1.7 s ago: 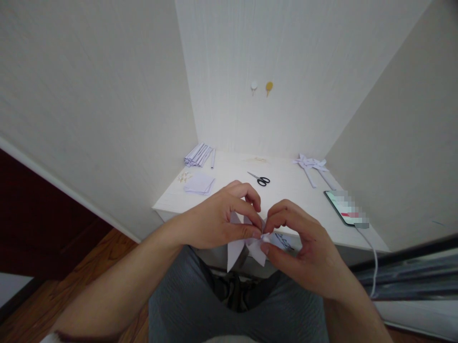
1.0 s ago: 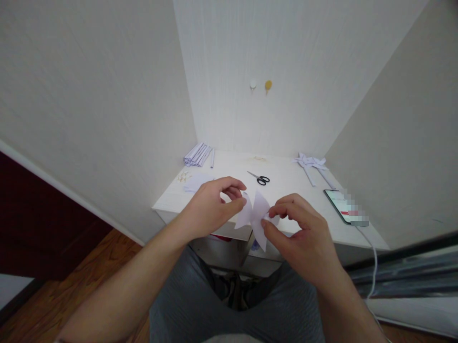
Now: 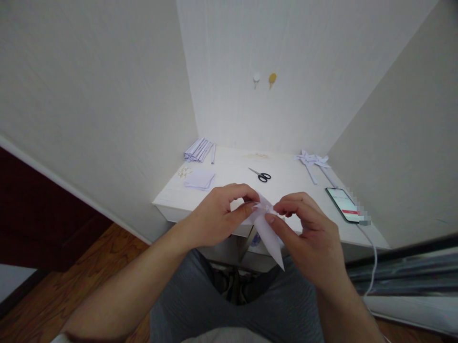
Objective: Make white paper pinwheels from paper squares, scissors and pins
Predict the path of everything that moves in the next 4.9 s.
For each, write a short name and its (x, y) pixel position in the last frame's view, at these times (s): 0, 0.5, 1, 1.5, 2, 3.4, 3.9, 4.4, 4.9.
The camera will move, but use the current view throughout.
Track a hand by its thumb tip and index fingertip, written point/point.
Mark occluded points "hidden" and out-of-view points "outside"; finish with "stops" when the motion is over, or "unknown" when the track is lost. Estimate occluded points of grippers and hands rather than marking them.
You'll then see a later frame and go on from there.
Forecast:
white paper pinwheel: (265, 220) (263, 225) (265, 227) (265, 228) (265, 231) (265, 231) (262, 233) stops
left hand: (255, 204)/(261, 207) (259, 209)/(263, 213) (258, 208)/(263, 211) (257, 209)/(264, 214) (260, 213)/(264, 219) (260, 210)/(261, 215) (260, 212)/(262, 220) (263, 212)/(262, 220) (256, 213)/(262, 218)

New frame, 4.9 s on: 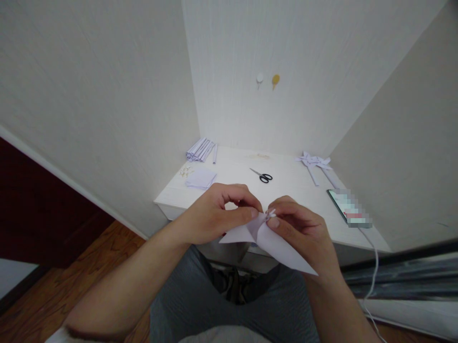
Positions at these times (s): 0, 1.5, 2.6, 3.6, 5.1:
white paper pinwheel: (263, 232) (259, 219) (248, 212) (244, 206) (243, 206)
left hand: (259, 213)/(264, 218) (251, 186)/(254, 187) (238, 204)/(240, 203) (238, 204)/(235, 203) (241, 205)/(241, 206)
right hand: (268, 219)/(269, 218) (268, 212)/(269, 213) (263, 211)/(262, 209) (255, 212)/(253, 212) (253, 216)/(252, 219)

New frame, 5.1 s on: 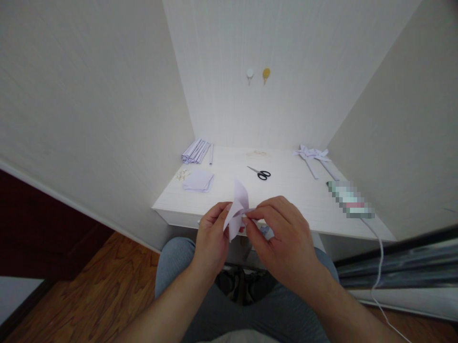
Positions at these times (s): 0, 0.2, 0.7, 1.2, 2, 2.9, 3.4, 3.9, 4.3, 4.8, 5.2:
white paper pinwheel: (238, 209) (237, 210) (239, 209) (240, 221) (219, 288) (241, 233) (234, 175) (243, 165) (253, 159) (253, 160) (250, 158)
left hand: (236, 208)/(236, 208) (234, 207)/(235, 209) (232, 208)/(236, 209) (236, 217)/(238, 221) (215, 299)/(229, 297) (237, 232)/(245, 234) (234, 179)/(235, 182) (244, 168)/(243, 172) (255, 161)/(253, 165) (255, 164)/(254, 166) (249, 161)/(249, 162)
right hand: (249, 219)/(248, 222) (249, 218)/(248, 222) (248, 217)/(248, 220) (246, 221)/(248, 227) (234, 291)/(231, 297) (249, 231)/(248, 237) (242, 173)/(243, 174) (247, 161)/(248, 167) (256, 157)/(253, 165) (254, 159)/(252, 166) (257, 155)/(259, 161)

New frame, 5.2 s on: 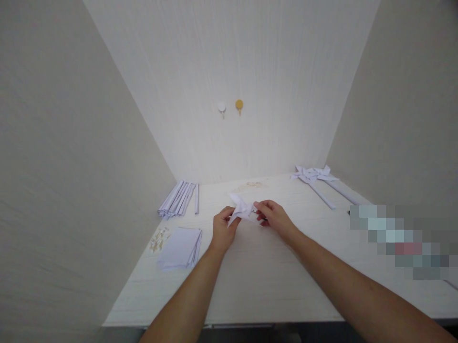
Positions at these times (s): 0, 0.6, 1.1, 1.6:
right hand: (252, 203)/(256, 209) (249, 220)/(249, 222) (248, 223)/(253, 225) (247, 230)/(253, 231)

